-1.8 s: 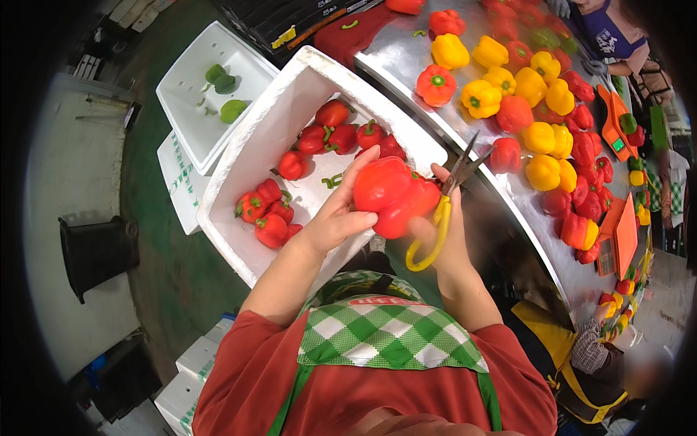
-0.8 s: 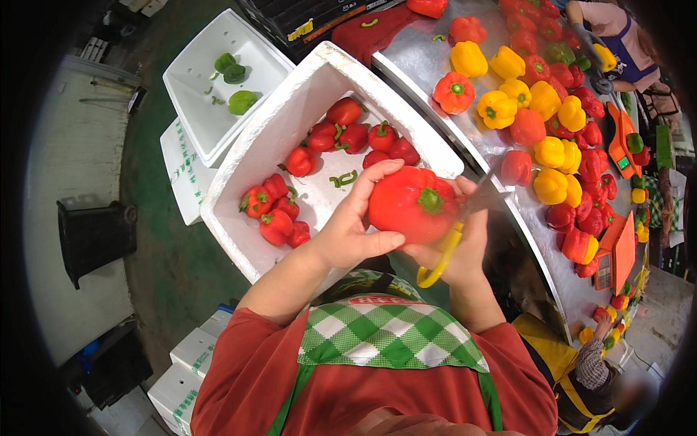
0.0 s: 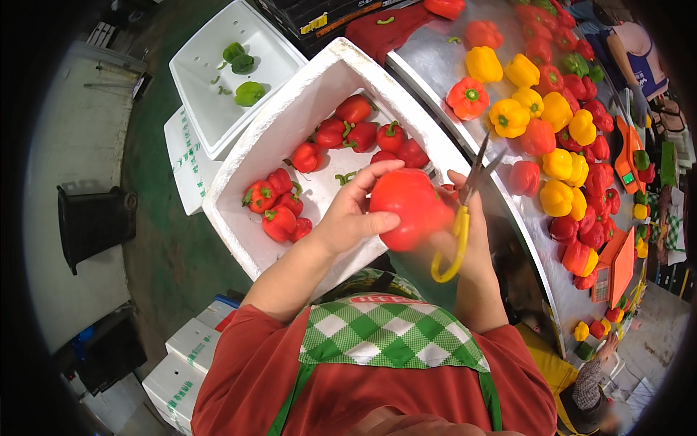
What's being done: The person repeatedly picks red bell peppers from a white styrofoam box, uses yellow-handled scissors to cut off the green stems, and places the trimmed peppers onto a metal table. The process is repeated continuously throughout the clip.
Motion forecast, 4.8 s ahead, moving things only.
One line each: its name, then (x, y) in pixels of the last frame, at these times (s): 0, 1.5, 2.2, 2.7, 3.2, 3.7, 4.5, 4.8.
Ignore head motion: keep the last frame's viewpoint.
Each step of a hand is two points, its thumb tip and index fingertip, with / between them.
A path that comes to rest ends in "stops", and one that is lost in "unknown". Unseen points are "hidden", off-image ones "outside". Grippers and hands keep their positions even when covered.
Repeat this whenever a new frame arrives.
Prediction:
yellow-handled scissors: (464, 207) (508, 182) (389, 231) (380, 222) (446, 223) (578, 176) (518, 202) (520, 205)
large red bell pepper: (409, 208) (486, 123) stops
red bell pepper: (306, 157) (310, 157) (298, 168) (301, 192) (402, 214) (569, 144) stops
red bell pepper: (280, 222) (280, 222) (280, 222) (280, 222) (280, 222) (280, 222) (283, 222) (297, 205)
left hand: (396, 220)/(399, 163) (315, 174)/(299, 145) (274, 183)/(322, 161) (300, 211)/(320, 179) (368, 242)/(391, 189) (316, 196)/(305, 186) (285, 232)/(282, 207) (289, 212)/(289, 184)
right hand: (428, 238)/(449, 176) (492, 172)/(514, 163) (379, 250)/(392, 207) (372, 233)/(381, 205) (394, 264)/(431, 178) (600, 169)/(588, 164) (529, 187)/(519, 179) (516, 202)/(511, 175)

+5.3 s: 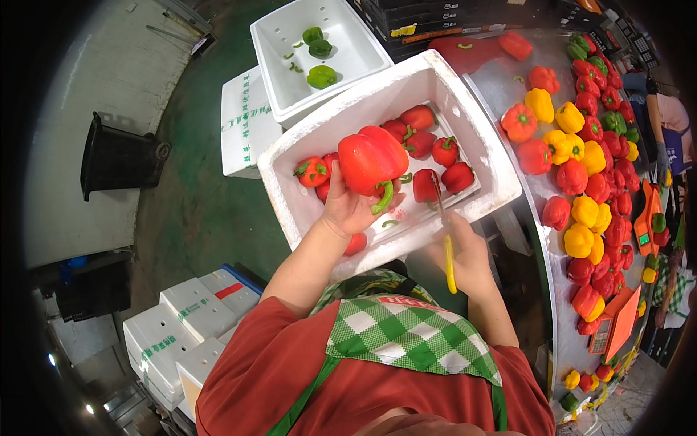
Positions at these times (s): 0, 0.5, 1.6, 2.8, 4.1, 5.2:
yellow-handled scissors: (445, 231) (435, 225) (454, 223) (525, 229) (569, 235) (499, 219)
red bell pepper: (372, 160) (384, 171) (470, 175) (540, 207) hidden hidden
red bell pepper with green patch: (313, 171) (313, 171) (313, 171) (313, 171) (316, 166) (396, 164)
left hand: (327, 159)/(383, 152) (343, 163)/(394, 151) (402, 197)/(407, 161) (462, 212)/(472, 213) (332, 182)/(331, 157) (383, 163)/(385, 155)
right hand: (426, 250)/(442, 213) (423, 235)/(446, 203) (445, 224)/(457, 207) (497, 242)/(522, 194) (576, 228)/(578, 219) (493, 226)/(485, 199)

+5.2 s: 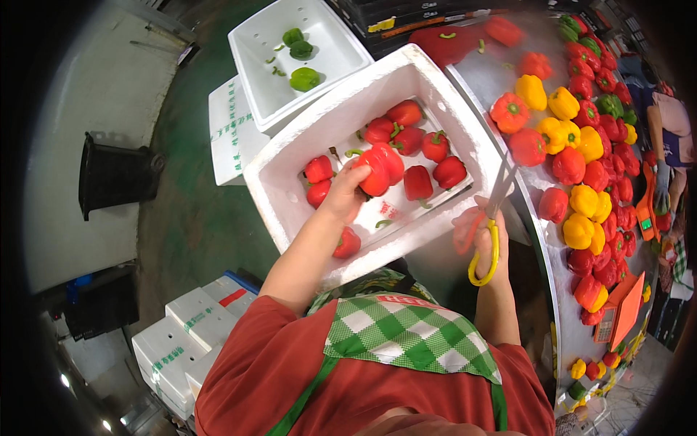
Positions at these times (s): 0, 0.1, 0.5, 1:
red bell pepper with green patch: (378, 169) (376, 183) (382, 184) (382, 184)
left hand: (366, 167)/(370, 157) (376, 181)/(365, 173) (367, 192)/(349, 179) (334, 203)/(311, 181)

